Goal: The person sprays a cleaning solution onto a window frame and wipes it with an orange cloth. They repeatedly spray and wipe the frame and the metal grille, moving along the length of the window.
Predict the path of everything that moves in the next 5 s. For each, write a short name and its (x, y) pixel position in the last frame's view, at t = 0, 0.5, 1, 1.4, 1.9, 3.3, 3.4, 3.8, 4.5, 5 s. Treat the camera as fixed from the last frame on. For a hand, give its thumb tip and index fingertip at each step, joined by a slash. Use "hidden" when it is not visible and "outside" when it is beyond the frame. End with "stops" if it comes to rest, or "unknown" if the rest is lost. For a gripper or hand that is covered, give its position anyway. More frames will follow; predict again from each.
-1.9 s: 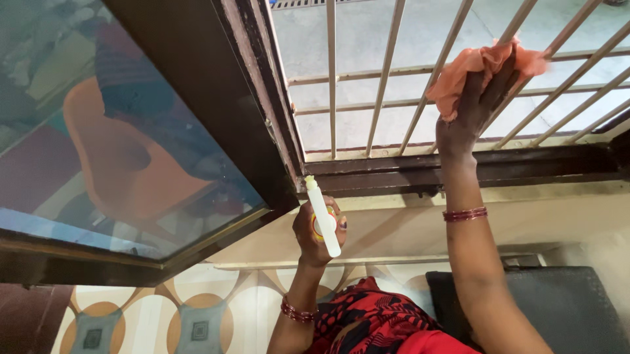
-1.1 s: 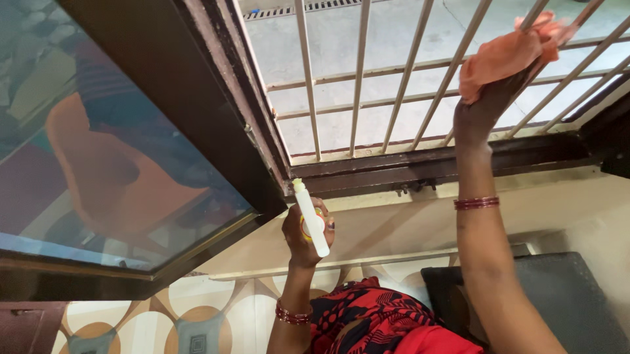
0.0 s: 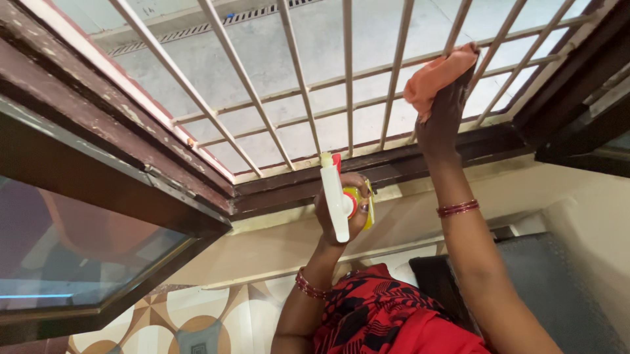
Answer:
orange cloth: (439, 79) (501, 80) (460, 96) (518, 96) (490, 98) (454, 106) (467, 73) (409, 121) (376, 87) (366, 148)
yellow spray bottle with white nozzle: (345, 203) (353, 188) (354, 190) (358, 195) (358, 193) (354, 198) (354, 200) (345, 197) (346, 204) (339, 200)
left hand: (367, 196)/(357, 182) (374, 185)/(363, 169) (375, 185)/(362, 169) (378, 191)/(368, 174) (378, 189)/(366, 170) (373, 191)/(361, 174) (373, 194)/(361, 177) (365, 190)/(355, 175) (367, 197)/(353, 180) (357, 191)/(346, 178)
right hand: (422, 90)/(452, 59) (464, 84)/(484, 67) (453, 104)/(475, 81) (506, 99)/(529, 85) (469, 110)/(488, 87) (444, 120)/(465, 90) (445, 94)/(479, 60) (420, 140)/(415, 120) (384, 100)/(380, 83) (381, 161)/(372, 139)

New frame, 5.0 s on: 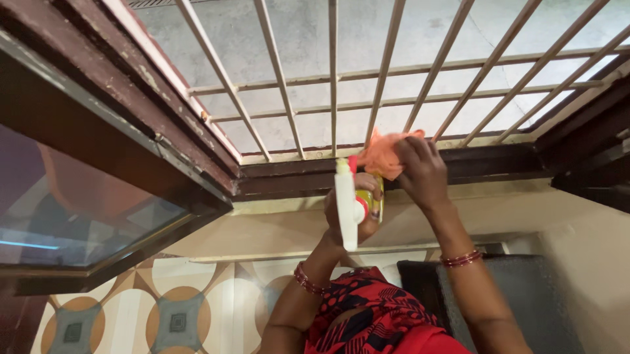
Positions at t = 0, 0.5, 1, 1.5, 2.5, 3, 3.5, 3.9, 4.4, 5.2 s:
orange cloth: (388, 152) (377, 105) (358, 158) (342, 120) (290, 152) (232, 104) (272, 158) (273, 188) (284, 171) (322, 169)
yellow spray bottle with white nozzle: (358, 206) (286, 216) (263, 214) (266, 222) (253, 250) (264, 256) (260, 258) (269, 263) (270, 257) (265, 253)
left hand: (377, 199)/(369, 183) (302, 205)/(292, 194) (281, 207)/(252, 196) (286, 217)/(268, 206) (271, 243)/(257, 234) (285, 253)/(267, 237) (282, 253)/(265, 238) (290, 255)/(269, 242) (293, 252)/(271, 238) (290, 247)/(270, 233)
right hand: (400, 168)/(396, 144) (380, 108)/(382, 96) (371, 171)/(363, 147) (348, 140)/(348, 135) (305, 164)/(290, 161) (254, 128)/(235, 113) (281, 177)/(273, 168) (289, 201)/(275, 194) (290, 180)/(287, 165) (308, 193)/(328, 160)

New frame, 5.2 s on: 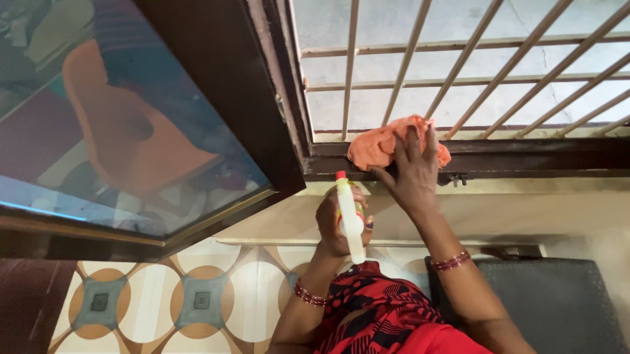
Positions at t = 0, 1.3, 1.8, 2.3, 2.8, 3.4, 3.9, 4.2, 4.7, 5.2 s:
orange cloth: (392, 144) (439, 153) (512, 150) (518, 182) outside outside outside outside outside outside
yellow spray bottle with white nozzle: (349, 216) (347, 210) (357, 205) (423, 198) (576, 176) (590, 168) (592, 168) (590, 167) (582, 167) (583, 171)
left hand: (373, 212)/(358, 196) (364, 201)/(354, 190) (371, 199)/(361, 185) (441, 200)/(435, 180) (590, 184)/(601, 162) (604, 176)/(608, 158) (603, 176)/(609, 148) (599, 176)/(609, 148) (595, 177)/(599, 155) (596, 177)/(599, 149)
right hand: (374, 168)/(399, 135) (430, 165)/(426, 155) (495, 157)/(503, 143) (513, 196)/(518, 181) outside outside outside outside outside outside

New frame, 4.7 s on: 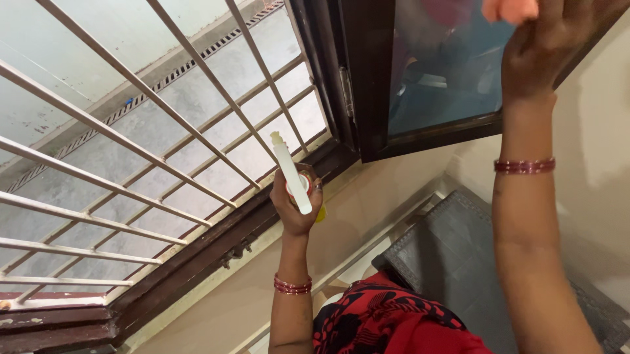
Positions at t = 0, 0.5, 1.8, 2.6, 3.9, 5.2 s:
orange cloth: (512, 10) (473, 123) (513, 8) (416, 17) outside hidden
yellow spray bottle with white nozzle: (299, 184) (301, 187) (302, 192) (308, 195) (293, 201) (308, 198)
left hand: (318, 182)/(303, 168) (319, 181)/(298, 164) (318, 191)/(285, 154) (324, 191)/(309, 175) (311, 193)/(298, 179) (324, 193)/(308, 174)
right hand: (529, 14)/outside (454, 137)/(460, 128) (499, 19)/outside (416, 29)/outside outside unknown

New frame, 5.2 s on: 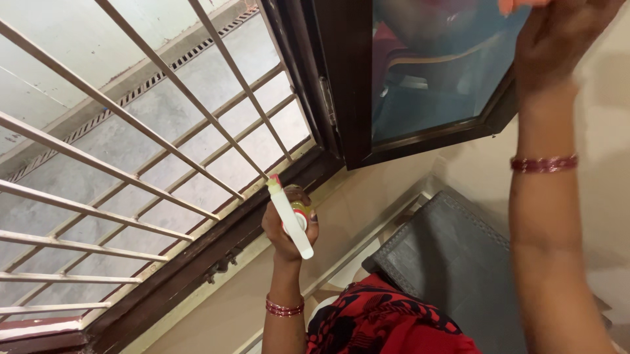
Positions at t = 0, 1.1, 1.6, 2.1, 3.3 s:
orange cloth: hidden (432, 138) (436, 95) (443, 21) (361, 97)
left hand: (311, 211)/(295, 193) (305, 205)/(290, 192) (302, 208)/(290, 192) (314, 210)/(296, 193) (306, 214)/(289, 205)

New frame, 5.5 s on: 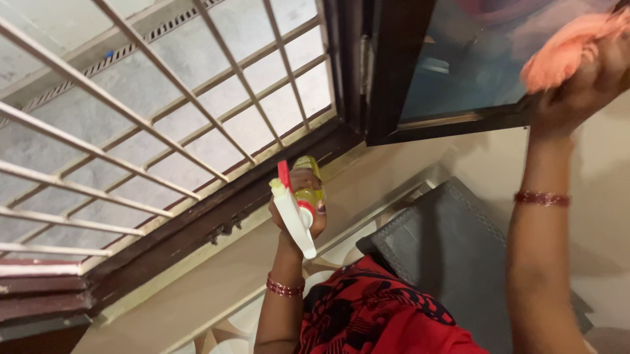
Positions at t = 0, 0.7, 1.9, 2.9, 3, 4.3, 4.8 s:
orange cloth: (569, 51) (402, 129) (421, 0) (426, 109) (419, 133) (410, 31) (618, 19)
yellow spray bottle with white nozzle: hidden hidden (307, 215) (279, 209) (275, 211) (294, 212) (274, 203)
right hand: (552, 61)/(566, 58) (409, 142)/(409, 127) (429, 13)/outside (420, 113)/(426, 108) (415, 135)/(416, 130) (422, 31)/outside (607, 53)/(621, 40)

